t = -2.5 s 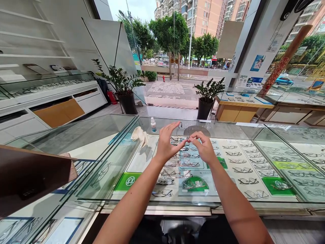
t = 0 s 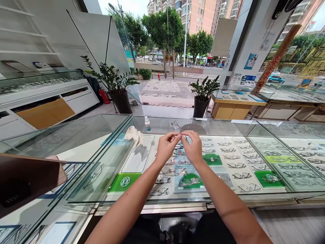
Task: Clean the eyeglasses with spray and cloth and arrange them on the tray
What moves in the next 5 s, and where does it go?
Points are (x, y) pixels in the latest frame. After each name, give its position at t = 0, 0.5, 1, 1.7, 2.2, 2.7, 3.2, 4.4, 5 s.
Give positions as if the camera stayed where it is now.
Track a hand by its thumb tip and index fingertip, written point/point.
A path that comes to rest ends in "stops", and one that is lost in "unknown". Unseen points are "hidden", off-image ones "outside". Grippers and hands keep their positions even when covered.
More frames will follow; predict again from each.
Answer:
thin metal-framed eyeglasses: (178, 129) (178, 124) (177, 128) (177, 133) (177, 133) (177, 133) (177, 133) (172, 135) (130, 189)
glass display case door with metal rail: (153, 208) (153, 208) (153, 208) (153, 208) (153, 208) (162, 209) (160, 214) outside outside
left hand: (183, 135)/(181, 136) (177, 125)/(176, 128) (174, 130)/(173, 129) (176, 141)/(174, 141) (134, 218)/(133, 222) (136, 207)/(136, 213) (134, 214)/(137, 218) outside/(55, 240) outside
right hand: (182, 136)/(180, 135) (190, 133)/(188, 132) (189, 134)/(190, 135) (191, 132)/(195, 132) (190, 136)/(194, 133) (188, 139)/(190, 135) (188, 138)/(188, 135) (170, 139)/(173, 135) (127, 224)/(128, 199)

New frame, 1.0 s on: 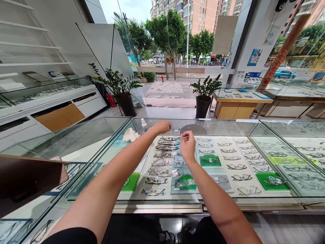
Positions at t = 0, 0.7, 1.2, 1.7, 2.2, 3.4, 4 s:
thin metal-framed eyeglasses: (174, 129) (174, 134) (174, 134) (174, 134) (174, 134) (169, 136) (118, 190)
glass display case door with metal rail: (151, 209) (151, 209) (151, 209) (159, 210) (157, 214) outside outside
left hand: (171, 131)/(170, 130) (168, 143)/(167, 143) (125, 218)/(126, 221) (134, 207)/(134, 212) (131, 214)/(134, 217) outside/(53, 235) outside
right hand: (182, 135)/(183, 136) (183, 133)/(188, 133) (183, 138)/(187, 134) (180, 140)/(183, 137) (181, 139)/(181, 136) (166, 140)/(170, 136) (105, 225)/(114, 200)

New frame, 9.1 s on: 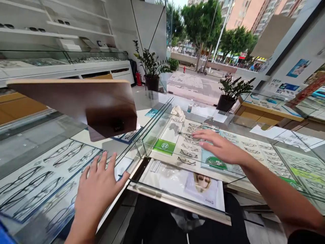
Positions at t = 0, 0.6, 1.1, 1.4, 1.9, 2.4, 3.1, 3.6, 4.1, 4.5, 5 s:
thin dark-framed eyeglasses: (193, 137) (174, 137) (174, 126) stops
thin dark-framed eyeglasses: hidden hidden hidden hidden hidden (212, 124) (179, 168) (169, 148) (172, 131) stops
right hand: (199, 143)/(190, 138) (169, 143)/(172, 137) (171, 129)/(173, 128) (171, 128)/(172, 128) (162, 176)/(167, 180) (211, 125)/(210, 130) (186, 172)/(180, 163) (164, 154)/(167, 147) (169, 133)/(173, 131) (166, 134)/(170, 132) (185, 159)/(179, 156)

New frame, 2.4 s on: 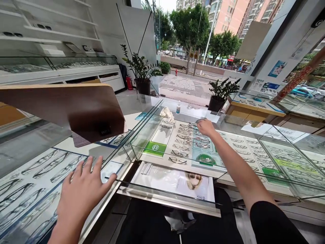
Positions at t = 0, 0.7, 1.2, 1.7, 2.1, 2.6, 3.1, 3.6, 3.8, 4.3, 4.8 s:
thin dark-framed eyeglasses: (199, 123) (162, 165) (158, 149) (163, 132) stops
thin dark-framed eyeglasses: hidden hidden hidden hidden hidden hidden (200, 123) (167, 160) (160, 167) (162, 138) (162, 137)
right hand: (198, 125)/(198, 129) (169, 168)/(165, 161) (153, 155)/(157, 149) (159, 135)/(164, 132) (157, 136)/(161, 134) (171, 157)/(167, 155) (199, 127)/(198, 132) (175, 162)/(171, 161) (162, 170)/(162, 168) (159, 143)/(162, 137) (157, 140)/(160, 137)

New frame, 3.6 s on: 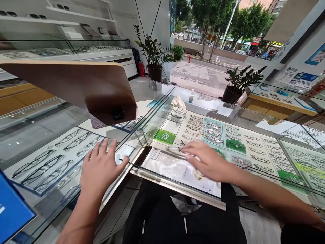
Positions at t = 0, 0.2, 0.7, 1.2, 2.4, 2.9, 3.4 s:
thin dark-framed eyeglasses: (178, 151) (169, 156) (171, 127) (171, 126) (168, 124) stops
left hand: (126, 154)/(115, 141) (125, 155)/(114, 141) (124, 156)/(114, 140) (124, 155)/(116, 136) (124, 159)/(112, 133) unknown
right hand: (186, 154)/(181, 152) (171, 159)/(171, 156) (168, 131)/(171, 126) (167, 128)/(169, 125) (168, 118)/(173, 116) (169, 117)/(175, 116) (164, 123)/(171, 121)

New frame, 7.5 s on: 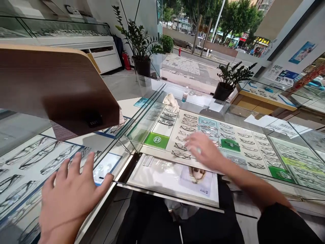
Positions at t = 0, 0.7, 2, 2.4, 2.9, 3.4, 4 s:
thin metal-framed eyeglasses: hidden (207, 138) (161, 129) stops
right hand: (188, 146)/(184, 149) (210, 142)/(201, 136) (159, 131)/(162, 129) (151, 155)/(151, 158) (210, 134)/(207, 137) (211, 152)/(200, 149) (167, 151)/(169, 142)

